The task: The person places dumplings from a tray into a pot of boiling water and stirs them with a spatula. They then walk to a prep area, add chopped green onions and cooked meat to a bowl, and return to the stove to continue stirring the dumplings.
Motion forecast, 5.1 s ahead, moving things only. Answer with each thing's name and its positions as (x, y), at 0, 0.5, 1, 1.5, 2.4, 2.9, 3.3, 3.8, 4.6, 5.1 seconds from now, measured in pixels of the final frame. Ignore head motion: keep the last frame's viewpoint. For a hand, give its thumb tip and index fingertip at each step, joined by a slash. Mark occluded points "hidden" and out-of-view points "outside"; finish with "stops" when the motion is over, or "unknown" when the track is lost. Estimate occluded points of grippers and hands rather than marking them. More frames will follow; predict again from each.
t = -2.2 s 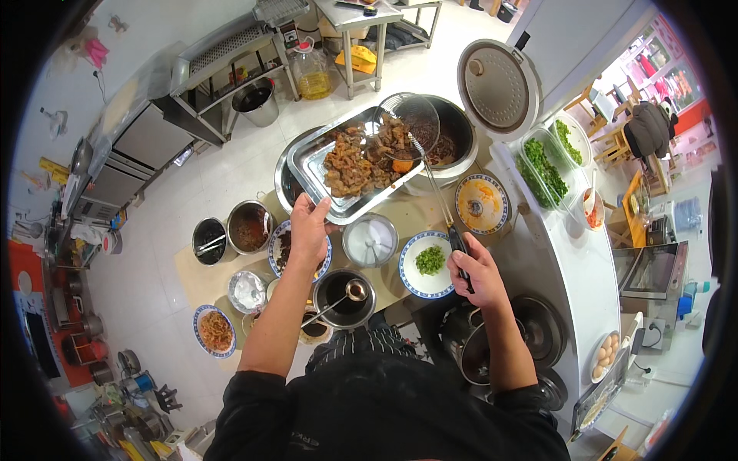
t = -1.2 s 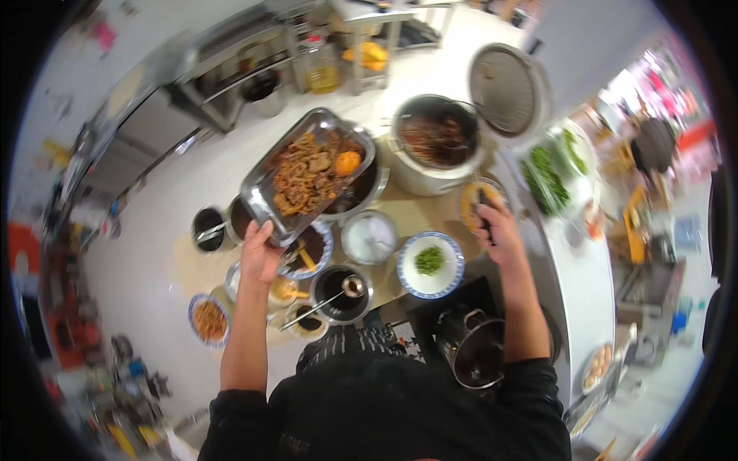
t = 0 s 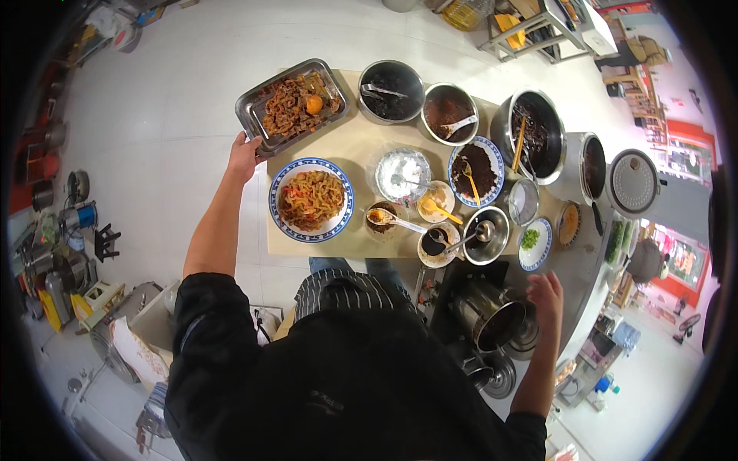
rectangular metal tray of cooked meat: (293, 107) (311, 115) (311, 115) (311, 115) hidden hidden hidden hidden hidden hidden
left hand: (258, 136)/(256, 131) (228, 168)/(228, 166) (252, 288)/(251, 287) (318, 349)/(319, 334) (196, 326)/(203, 324) (141, 314)/(145, 311) (136, 412)/(143, 420) (131, 307)/(129, 299) (129, 291)/(134, 285) (113, 327)/(120, 332)
right hand: (545, 277)/(541, 274) (354, 394)/(368, 373) (516, 381)/(503, 369) (405, 297)/(404, 295) (229, 300)/(234, 289) (141, 236)/(149, 228) (91, 230)/(95, 222) (77, 268)/(74, 261) (74, 254)/(74, 246) (75, 276)/(76, 271)

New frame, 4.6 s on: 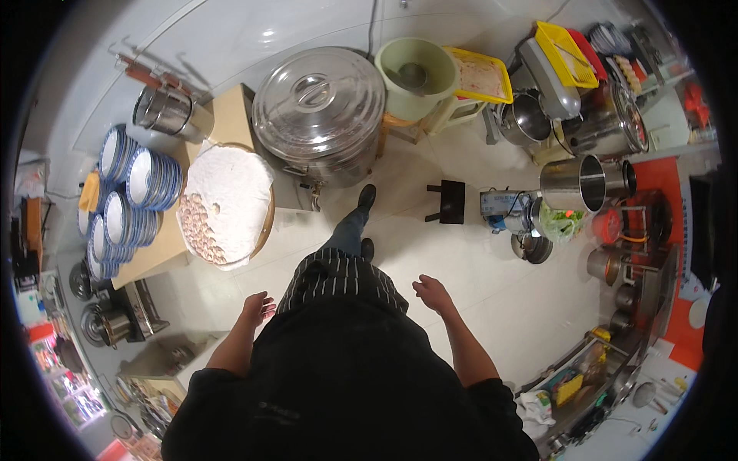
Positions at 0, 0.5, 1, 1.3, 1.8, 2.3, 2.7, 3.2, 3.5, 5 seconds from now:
left hand: (265, 291)/(267, 292) (282, 214)/(274, 202) (314, 163)/(301, 133) (312, 162)/(300, 134) unknown
right hand: (413, 281)/(420, 285) (420, 231)/(420, 239) (455, 270)/(454, 276) (441, 254)/(441, 261) (440, 250)/(440, 256) (443, 251)/(442, 258) (448, 258)/(445, 263) (458, 280)/(456, 284) (431, 320)/(431, 322) (415, 433)/(419, 434)

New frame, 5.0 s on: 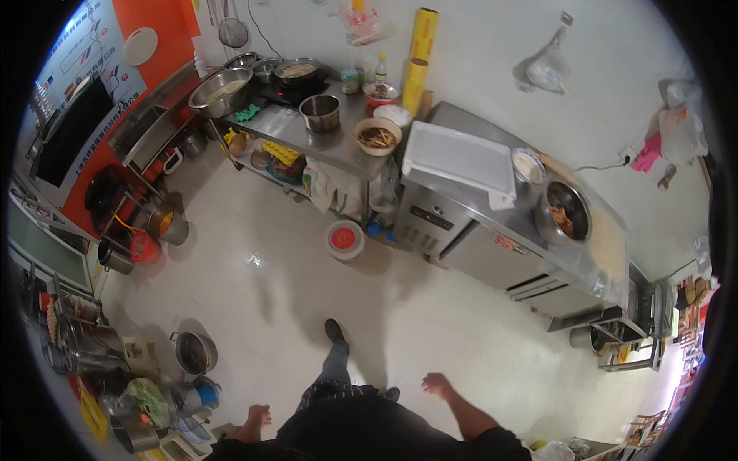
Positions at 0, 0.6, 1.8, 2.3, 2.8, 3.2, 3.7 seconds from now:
green spatula: hidden hidden (295, 80) (305, 63) (298, 75) (298, 82) (304, 68)
left hand: (269, 405)/(268, 411) (266, 259)/(267, 259) (222, 151)/(224, 156) (237, 102)/(237, 108) (284, 87)/(283, 92) (287, 92)/(288, 99) (282, 88)/(281, 91)
right hand: (424, 391)/(422, 387) (320, 194)/(322, 201) (293, 84)/(292, 88) (308, 63)/(313, 65) (302, 71)/(307, 74) (298, 83)/(301, 87) (304, 73)/(308, 74)

